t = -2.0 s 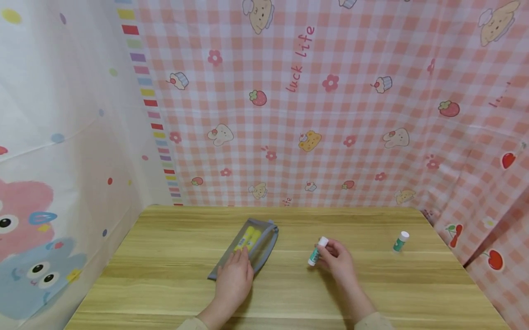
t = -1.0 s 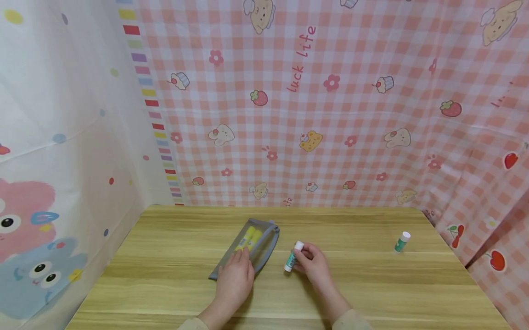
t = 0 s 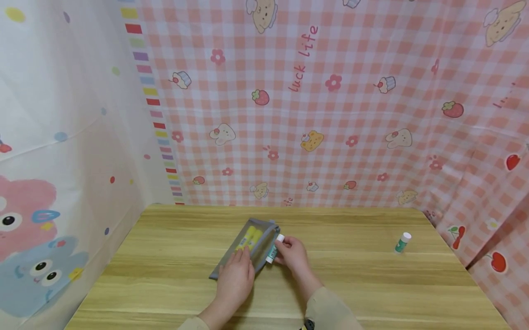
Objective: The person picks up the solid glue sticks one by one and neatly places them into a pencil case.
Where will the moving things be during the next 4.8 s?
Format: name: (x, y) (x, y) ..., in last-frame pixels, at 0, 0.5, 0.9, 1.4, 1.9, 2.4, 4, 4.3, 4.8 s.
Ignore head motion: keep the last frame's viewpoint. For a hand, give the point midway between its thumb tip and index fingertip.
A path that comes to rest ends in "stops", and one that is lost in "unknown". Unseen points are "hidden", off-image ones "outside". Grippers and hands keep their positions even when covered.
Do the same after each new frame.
green and white glue stick: (274, 249) (270, 249) (267, 251) (260, 249) stops
right hand: (274, 239) (270, 238) (267, 241) (266, 240) (268, 241) (274, 241) (329, 236) (336, 236) (352, 236)

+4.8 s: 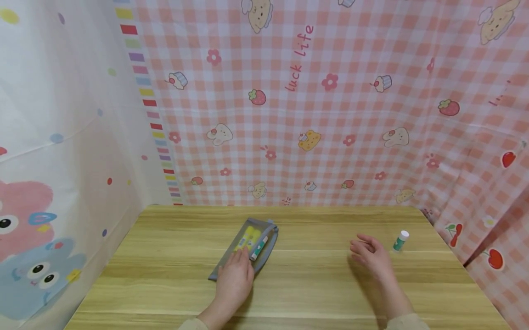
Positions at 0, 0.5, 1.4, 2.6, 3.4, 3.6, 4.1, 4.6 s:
green and white glue stick: (400, 241) (400, 241) (400, 241) (400, 241) (400, 240) (400, 240) (397, 240) (384, 239)
right hand: (351, 235) (372, 235) (399, 231) (399, 232) (396, 232) (395, 233) (393, 231) (382, 228)

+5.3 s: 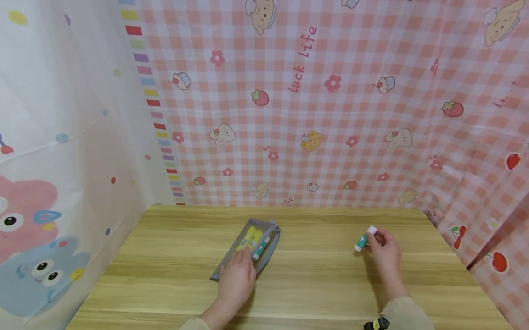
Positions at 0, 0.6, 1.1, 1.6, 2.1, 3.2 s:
green and white glue stick: (365, 239) (344, 240) (322, 243) (301, 246) (287, 248) hidden
right hand: (365, 229) (343, 229) (321, 232) (301, 234) (287, 235) unknown

